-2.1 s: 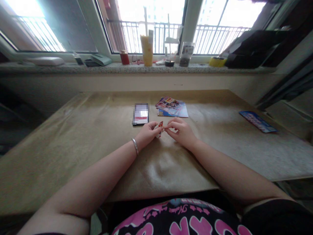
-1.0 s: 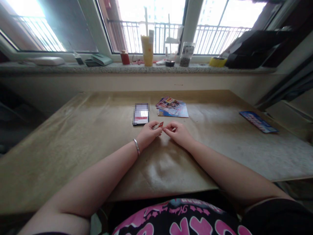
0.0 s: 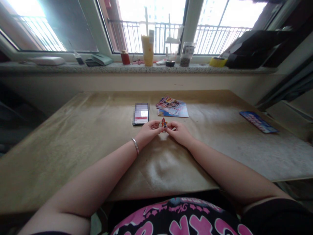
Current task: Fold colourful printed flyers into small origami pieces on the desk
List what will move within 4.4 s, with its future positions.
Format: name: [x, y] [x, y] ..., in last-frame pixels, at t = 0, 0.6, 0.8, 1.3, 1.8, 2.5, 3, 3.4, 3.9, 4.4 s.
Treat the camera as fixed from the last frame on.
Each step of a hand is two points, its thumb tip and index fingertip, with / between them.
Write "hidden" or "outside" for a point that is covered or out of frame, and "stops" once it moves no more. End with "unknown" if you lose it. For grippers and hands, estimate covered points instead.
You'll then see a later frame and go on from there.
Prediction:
left hand: [167, 128]/[165, 125] [166, 129]/[164, 129] [166, 129]/[163, 129] [162, 127]/[161, 125] [162, 127]/[162, 126] [162, 127]/[160, 126] [164, 128]/[162, 128] [160, 128]/[162, 130] [163, 130]/[162, 130] [163, 123]/[159, 125]
right hand: [163, 128]/[165, 130] [165, 129]/[166, 132] [164, 130]/[165, 131] [166, 127]/[165, 125] [167, 123]/[166, 126] [164, 126]/[167, 129] [165, 126]/[166, 128] [164, 128]/[165, 129] [162, 128]/[165, 130] [162, 125]/[165, 126]

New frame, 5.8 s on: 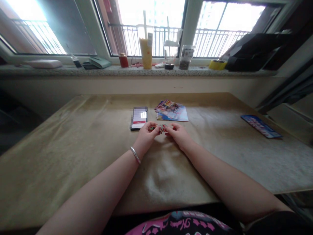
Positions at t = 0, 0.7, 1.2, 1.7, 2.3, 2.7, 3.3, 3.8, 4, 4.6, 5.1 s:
small folded paper origami piece: [163, 129] [163, 128] [163, 129] [163, 127] [163, 127] [163, 126] [163, 126] [162, 124] [162, 124] [164, 121] [165, 121]
left hand: [163, 127]/[158, 128] [162, 125]/[158, 130] [166, 128]/[161, 133] [161, 125]/[158, 130] [162, 125]/[159, 129] [159, 123]/[157, 128] [158, 123]/[158, 126] [154, 122]/[155, 125] [153, 122]/[155, 126] [152, 121]/[156, 125] [163, 125]/[162, 129]
right hand: [162, 127]/[165, 129] [164, 125]/[164, 127] [162, 127]/[163, 130] [164, 125]/[164, 126] [164, 125]/[164, 127] [166, 123]/[165, 126] [167, 125]/[166, 123] [168, 121]/[167, 125] [169, 122]/[169, 124] [175, 119]/[175, 123] [169, 122]/[172, 121]

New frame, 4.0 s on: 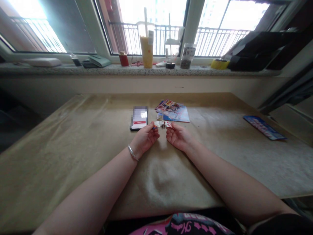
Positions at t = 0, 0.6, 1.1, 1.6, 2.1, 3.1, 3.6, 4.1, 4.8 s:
small folded paper origami piece: [163, 125] [165, 121] [166, 122] [171, 120] [161, 110] [151, 111] stops
colourful printed flyer: [168, 107] [168, 107] [168, 107] [168, 107] [168, 107] [168, 107] [168, 107] [169, 111] [172, 118]
left hand: [153, 122]/[155, 127] [153, 122]/[156, 125] [163, 126]/[163, 130] [161, 133]/[161, 136] [162, 138]/[162, 135] [162, 139]/[162, 135] [162, 139]/[161, 135] [161, 138]/[162, 136] [161, 136]/[160, 130]
right hand: [170, 122]/[170, 124] [176, 119]/[176, 123] [170, 122]/[173, 121] [174, 118]/[176, 121] [164, 110]/[164, 112] [157, 109]/[156, 108] [163, 116]/[164, 107] [169, 116]/[170, 116] [175, 131]/[176, 132]

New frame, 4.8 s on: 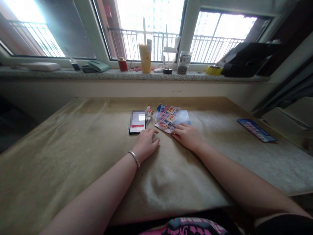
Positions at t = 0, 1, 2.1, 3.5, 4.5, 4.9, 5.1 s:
colourful printed flyer: [169, 122] [169, 141] [171, 146] [170, 149] [168, 148] stops
left hand: [159, 139]/[158, 134] [161, 144]/[163, 138] [162, 152]/[165, 144] [163, 149]/[168, 148] [158, 148]/[163, 149] stops
right hand: [173, 134]/[174, 135] [181, 153]/[175, 150] [185, 146]/[185, 148] [169, 136]/[168, 137] [173, 147]/[166, 141] [170, 146]/[163, 140] [170, 146]/[162, 140]

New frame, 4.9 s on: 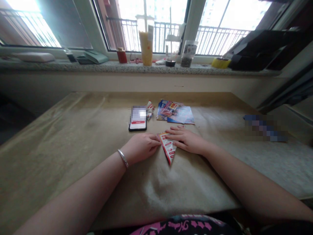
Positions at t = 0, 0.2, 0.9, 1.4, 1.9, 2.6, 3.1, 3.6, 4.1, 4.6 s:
left hand: [157, 146]/[163, 146] [157, 147]/[163, 146] [157, 145]/[163, 145] [161, 145]/[163, 144] [165, 146]/[164, 144] [167, 145]/[165, 144] [166, 146]/[166, 142] [166, 146]/[169, 144] stops
right hand: [173, 144]/[164, 137] [172, 143]/[163, 138] [171, 144]/[163, 137] [171, 145]/[163, 137] [171, 145]/[163, 138] [174, 144]/[170, 143] [174, 144]/[172, 146] [176, 145]/[175, 147] [181, 145]/[178, 148] [181, 146]/[178, 148]

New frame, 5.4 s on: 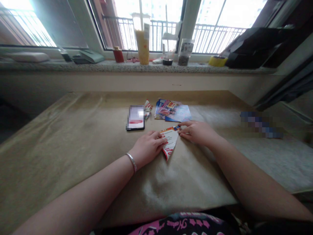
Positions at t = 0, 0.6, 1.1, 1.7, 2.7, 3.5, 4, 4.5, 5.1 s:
colourful printed flyer: [169, 141] [169, 141] [169, 141] [169, 142] [169, 141] [167, 140] [164, 133] [163, 132] [167, 133]
left hand: [164, 145]/[167, 143] [165, 145]/[167, 143] [165, 145]/[167, 143] [164, 145]/[168, 143] [164, 146]/[167, 143] [163, 143]/[166, 140] [159, 144]/[162, 143] [158, 142]/[162, 142] [159, 144]/[166, 142]
right hand: [182, 134]/[179, 135] [181, 130]/[181, 131] [182, 127]/[180, 127] [181, 132]/[178, 133] [177, 154]/[172, 156] [172, 149]/[169, 145] [168, 142]/[165, 142] [169, 141]/[164, 143] [181, 138]/[175, 143]

